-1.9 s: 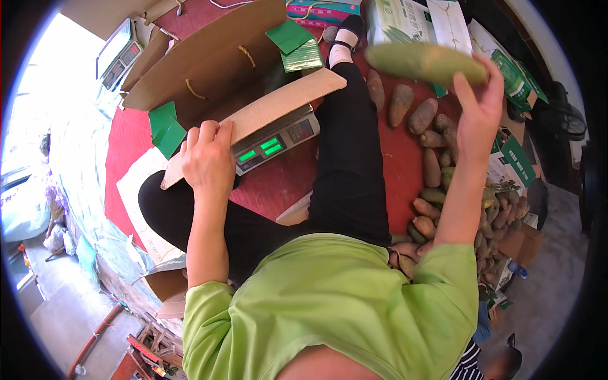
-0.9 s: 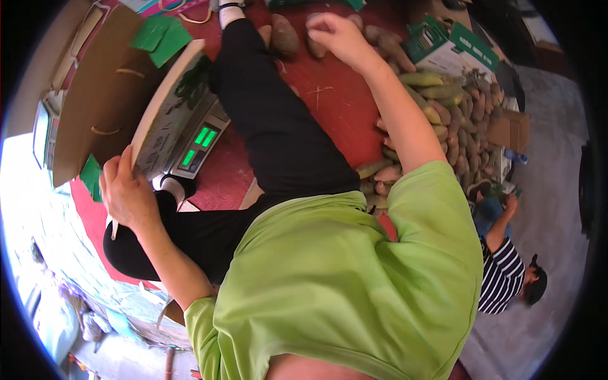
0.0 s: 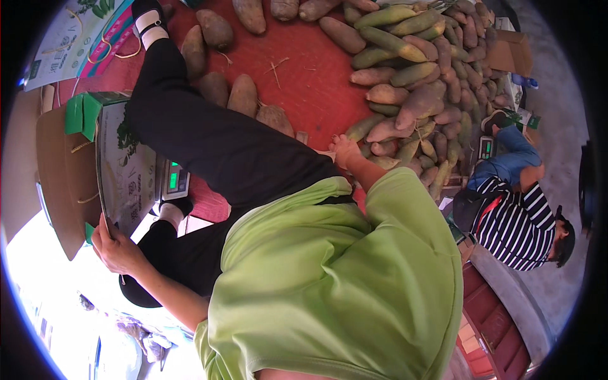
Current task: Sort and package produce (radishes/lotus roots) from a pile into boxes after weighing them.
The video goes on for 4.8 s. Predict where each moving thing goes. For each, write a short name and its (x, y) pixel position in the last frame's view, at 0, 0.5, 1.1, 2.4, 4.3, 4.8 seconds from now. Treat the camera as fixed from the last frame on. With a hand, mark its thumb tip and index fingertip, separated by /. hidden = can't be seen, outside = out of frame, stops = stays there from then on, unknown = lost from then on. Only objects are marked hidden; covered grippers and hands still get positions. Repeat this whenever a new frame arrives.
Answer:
dark green radish: (364, 127) (367, 123) (337, 87) (92, 191) hidden hidden
cardboard produce box with green flaps: (103, 166) (102, 171) (100, 179) (96, 180) (100, 184) (90, 204)
left hand: (108, 222)/(103, 215) (107, 224)/(101, 216) (119, 229)/(106, 212) (115, 227)/(104, 210) (118, 230)/(105, 213) (119, 218)/(113, 212)
right hand: (338, 158)/(333, 147) (341, 140)/(337, 138) (339, 73)/(343, 64) (152, 40)/(149, 32) (338, 146)/(334, 139) (336, 105)/(335, 88)

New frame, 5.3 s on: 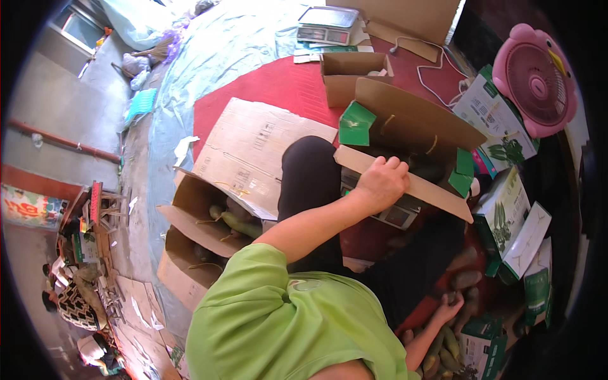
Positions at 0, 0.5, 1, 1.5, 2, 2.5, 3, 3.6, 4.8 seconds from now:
long green radish: hidden (512, 198) (396, 150) stops
cardboard produce box with green flaps: (409, 152) (408, 153) (402, 148) (405, 146) (414, 151) (417, 149) (417, 161) (415, 160) (417, 166)
left hand: (399, 185)/(398, 181) (397, 182)/(400, 176) (399, 184)/(399, 179) (397, 185)/(397, 180) (392, 180)/(398, 177) (389, 178)/(396, 175) (372, 158)/(391, 155) (376, 156)/(388, 151) (375, 162)/(390, 158)
right hand: (445, 295)/(457, 294) (528, 223)/(541, 219) (486, 204)/(490, 198) (436, 286)/(438, 280) (420, 289)/(424, 284) (423, 259)/(426, 255) (360, 322)/(362, 321) (358, 330)/(362, 331) (405, 347)/(414, 354)

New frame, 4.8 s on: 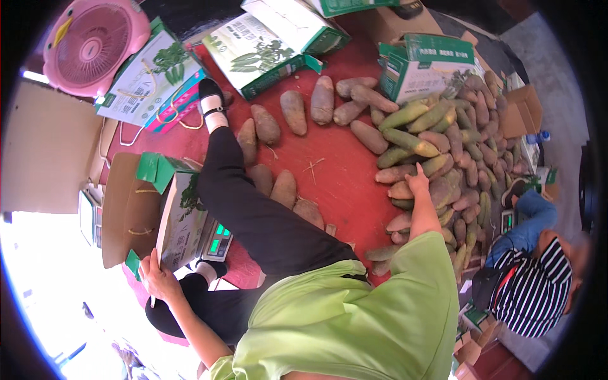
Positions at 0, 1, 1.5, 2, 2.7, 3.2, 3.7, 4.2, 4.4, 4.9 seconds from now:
pale green radish: (432, 166) (328, 144) (112, 205) hidden hidden hidden hidden hidden hidden hidden
green radish with yellow tip: (410, 142) (410, 142) (410, 142) (410, 142) (410, 142) (412, 142) (406, 143) (402, 143) (403, 144) (296, 119)
cardboard produce box with green flaps: (163, 214) (148, 224) (146, 227) (160, 220) (162, 215) (160, 213) (160, 213) (158, 216) (162, 216) (143, 222)
right hand: (406, 176)/(418, 161) (341, 148)/(342, 135) (131, 191)/(129, 171) (186, 172)/(180, 167) (378, 196)/(377, 192) (420, 153)/(436, 152) (426, 147)/(439, 153) (415, 144)/(425, 151) (412, 142)/(428, 143) (335, 105)/(348, 83)

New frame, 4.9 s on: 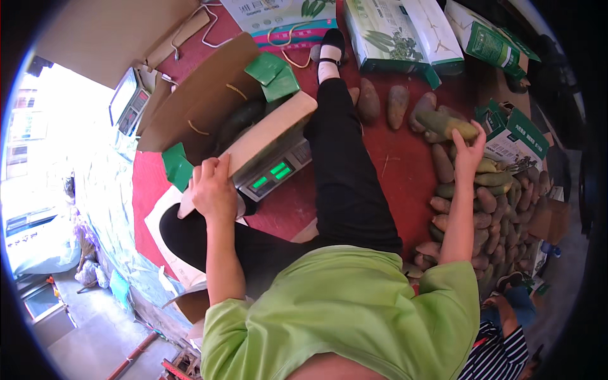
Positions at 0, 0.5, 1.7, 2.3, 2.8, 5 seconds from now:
green radish with yellow tip: (447, 125) (421, 113) (438, 198) stops
cardboard produce box with green flaps: (228, 122) (237, 123) (225, 124) (224, 122) (226, 123) (242, 130)
right hand: (456, 131)/(471, 121) (431, 118)/(447, 104) (383, 208)/(380, 200) (378, 192)/(372, 186) (368, 178)/(361, 174) unknown

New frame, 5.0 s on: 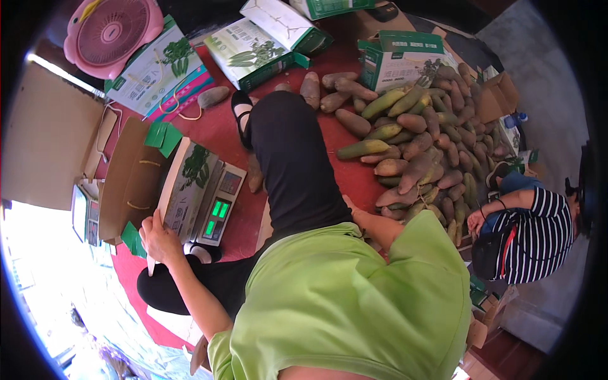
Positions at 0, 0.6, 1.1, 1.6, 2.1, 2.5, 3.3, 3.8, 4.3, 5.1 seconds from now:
green radish with yellow tip: (363, 149) (363, 149) (363, 149) (363, 149) (363, 149) (363, 149) (364, 150) (359, 153) (353, 148) (346, 142)
left hand: (162, 226)/(158, 210) (161, 223)/(157, 211) (161, 224)/(156, 210) (162, 226)/(157, 211) (161, 229)/(156, 213) (157, 232)/(153, 215) (156, 232)/(152, 217) (163, 239)/(158, 216) (169, 232)/(162, 214) (167, 225)/(162, 213)

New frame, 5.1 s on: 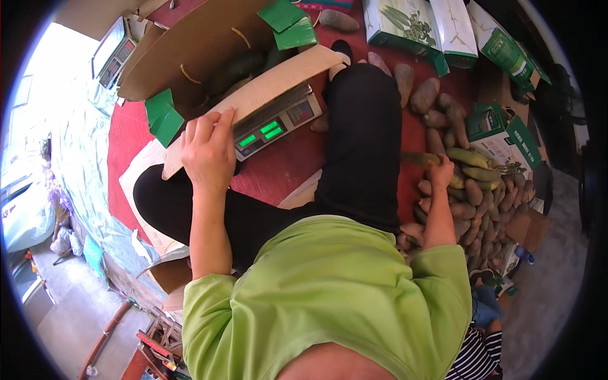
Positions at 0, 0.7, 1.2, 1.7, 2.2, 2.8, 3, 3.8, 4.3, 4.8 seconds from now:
green radish with yellow tip: (422, 160) (351, 5) (240, 78) (240, 78) hidden hidden hidden hidden hidden hidden
cardboard produce box with green flaps: (228, 81) (227, 77) (224, 76) (222, 75) (221, 78) (233, 70) (232, 68) (222, 72) stops
left hand: (226, 127)/(230, 109) (235, 125)/(235, 113) (235, 123)/(235, 112) (229, 123)/(228, 111) (208, 129)/(209, 115) (209, 118)/(210, 102) (201, 117)/(202, 103) (143, 126)/(145, 113) (114, 133)/(115, 125) (111, 128)/(113, 119)
right hand: (431, 161)/(440, 154) outside (367, 8)/(365, 1) (391, 169)/(392, 165) (362, 177)/(361, 176) (366, 189)/(367, 187) (365, 190)/(367, 188) (375, 211)/(376, 209) (376, 200)/(376, 198) (393, 202)/(393, 199)

